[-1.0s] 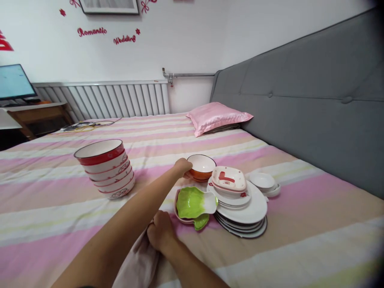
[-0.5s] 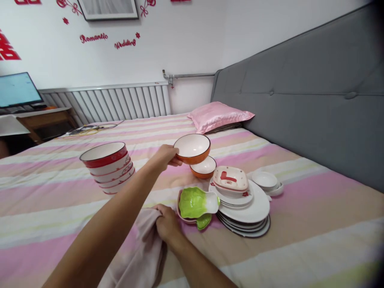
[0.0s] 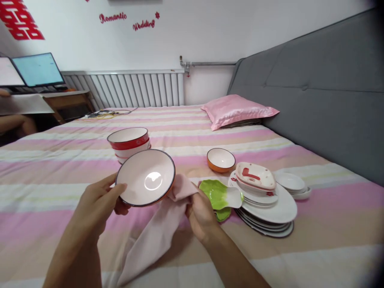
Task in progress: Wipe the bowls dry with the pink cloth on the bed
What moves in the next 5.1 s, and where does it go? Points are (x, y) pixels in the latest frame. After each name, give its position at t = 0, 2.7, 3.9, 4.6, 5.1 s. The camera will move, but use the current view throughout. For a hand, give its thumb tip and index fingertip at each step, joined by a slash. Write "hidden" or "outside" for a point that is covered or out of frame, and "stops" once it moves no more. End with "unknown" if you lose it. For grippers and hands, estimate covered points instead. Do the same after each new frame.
orange bowl with white interior: (146, 178) (154, 203) (157, 199) stops
pink cloth: (159, 228) (174, 210) (147, 236) (143, 236) (147, 237)
left hand: (129, 182)/(133, 176) (137, 197)/(141, 200) (157, 186)/(162, 177) stops
right hand: (184, 190)/(182, 186) (189, 182)/(188, 188) (153, 242)/(153, 218) (155, 234)/(150, 220) (159, 237)/(152, 222)

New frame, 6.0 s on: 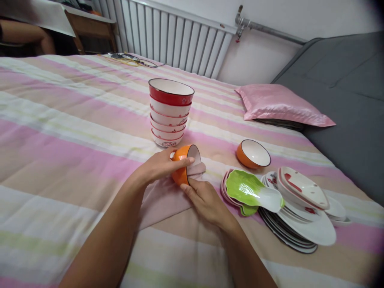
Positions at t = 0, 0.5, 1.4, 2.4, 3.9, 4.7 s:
orange bowl with white interior: (187, 166) (185, 169) (186, 170) (188, 172) (185, 169) (185, 187)
pink cloth: (168, 200) (165, 202) (167, 203) (172, 201) (191, 196) (187, 202)
left hand: (189, 160)/(187, 158) (187, 158)/(187, 157) (187, 158)/(188, 154) (190, 162)/(191, 153) (182, 161)/(184, 150) (196, 178)/(196, 164)
right hand: (183, 184)/(183, 195) (178, 204)/(172, 183) (186, 191)/(177, 196) (206, 165)/(205, 169) (236, 163)/(238, 161) (206, 172)/(208, 154)

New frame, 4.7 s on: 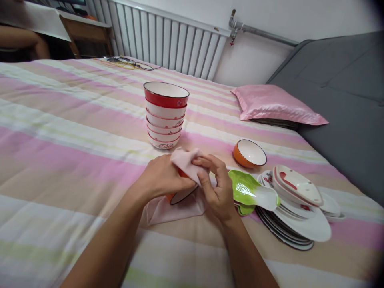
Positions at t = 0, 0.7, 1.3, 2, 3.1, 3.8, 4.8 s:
orange bowl with white interior: (182, 189) (178, 197) (184, 180) (190, 178) (193, 171) (183, 169) (183, 175)
left hand: (192, 180)/(192, 165) (181, 188)/(189, 182) (181, 189)/(189, 169) (189, 189)/(186, 172) (195, 178)/(194, 147) (174, 182)/(185, 152) (183, 195)/(182, 167)
right hand: (201, 173)/(203, 156) (199, 177)/(184, 165) (208, 174)/(199, 157) (206, 173)/(191, 161) (205, 173)/(192, 158) (203, 175)/(197, 154) (196, 175)/(189, 158)

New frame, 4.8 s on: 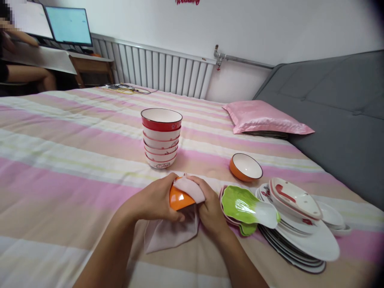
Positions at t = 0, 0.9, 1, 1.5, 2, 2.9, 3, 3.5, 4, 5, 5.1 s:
orange bowl with white interior: (182, 197) (176, 196) (176, 197) (183, 204) (185, 198) (185, 204) (185, 203) (178, 192) (180, 192) (176, 192) (177, 194)
left hand: (182, 219)/(181, 189) (184, 214)/(182, 185) (184, 214)/(183, 185) (187, 227)/(182, 195) (187, 220)/(184, 191) (184, 225)/(184, 195) (184, 225)/(183, 194) (185, 206)/(178, 182) (191, 204)/(177, 182) (181, 221)/(180, 173) (181, 225)/(181, 175)
right hand: (195, 196)/(186, 178) (199, 208)/(180, 185) (199, 203)/(177, 194) (192, 199)/(181, 184) (194, 197)/(185, 182) (194, 204)/(180, 184) (193, 207)/(181, 182) (201, 192)/(208, 189) (188, 203)/(194, 205) (196, 213)/(188, 212) (197, 209)/(192, 207)

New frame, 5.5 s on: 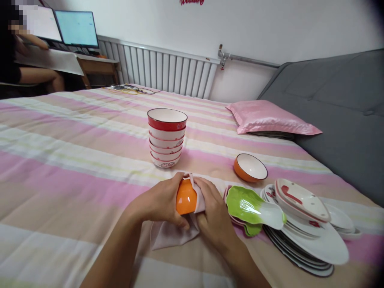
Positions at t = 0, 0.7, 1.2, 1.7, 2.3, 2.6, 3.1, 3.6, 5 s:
pink cloth: (178, 232) (180, 229) (178, 227) (177, 229) (178, 227) (181, 226) (179, 226) (179, 221) (179, 225)
left hand: (187, 226)/(191, 181) (184, 224)/(185, 166) (183, 218)/(184, 189) (193, 225)/(195, 191) (176, 222)/(179, 192) (173, 226)/(178, 192) (172, 226)/(175, 193) (175, 220)/(185, 186) (177, 219)/(180, 189)
right hand: (200, 207)/(191, 179) (202, 199)/(190, 180) (203, 199)/(194, 177) (199, 199)/(188, 184) (202, 199)/(193, 182) (200, 200)/(192, 182) (201, 199)/(191, 181) (205, 197)/(198, 178) (200, 199)/(192, 180)

